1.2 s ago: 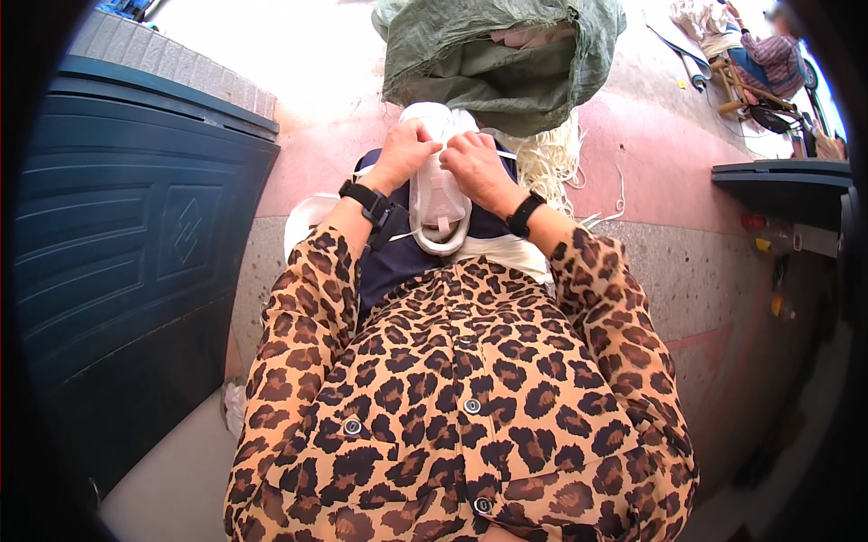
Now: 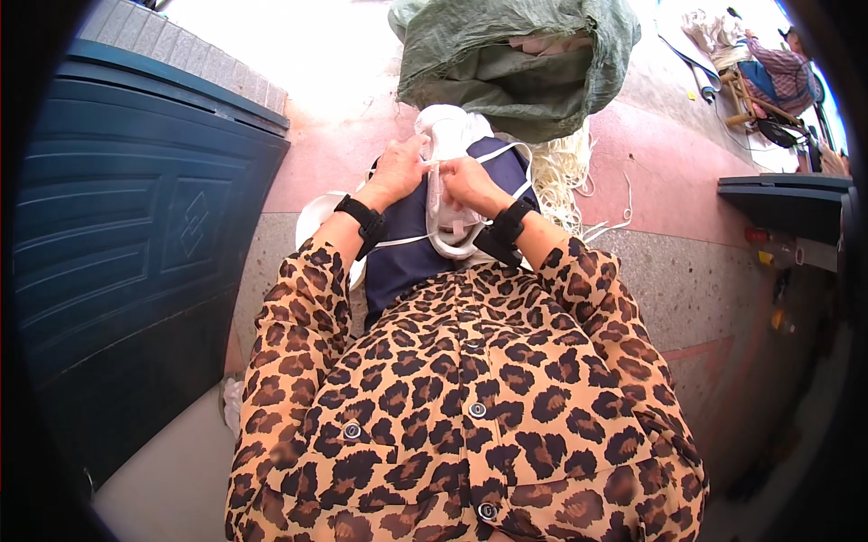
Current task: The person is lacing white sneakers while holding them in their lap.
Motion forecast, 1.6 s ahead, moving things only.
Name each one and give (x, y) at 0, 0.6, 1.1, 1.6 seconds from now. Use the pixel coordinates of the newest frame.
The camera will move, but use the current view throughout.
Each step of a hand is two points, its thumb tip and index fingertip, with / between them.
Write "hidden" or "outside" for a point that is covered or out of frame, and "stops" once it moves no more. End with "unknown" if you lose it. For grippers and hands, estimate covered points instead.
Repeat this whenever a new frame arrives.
white shoelace: (434, 163) (437, 157) (451, 150) (473, 140)
left hand: (424, 162)/(424, 138) (426, 156)/(432, 136) (433, 162)/(435, 148) (272, 80)/(280, 62)

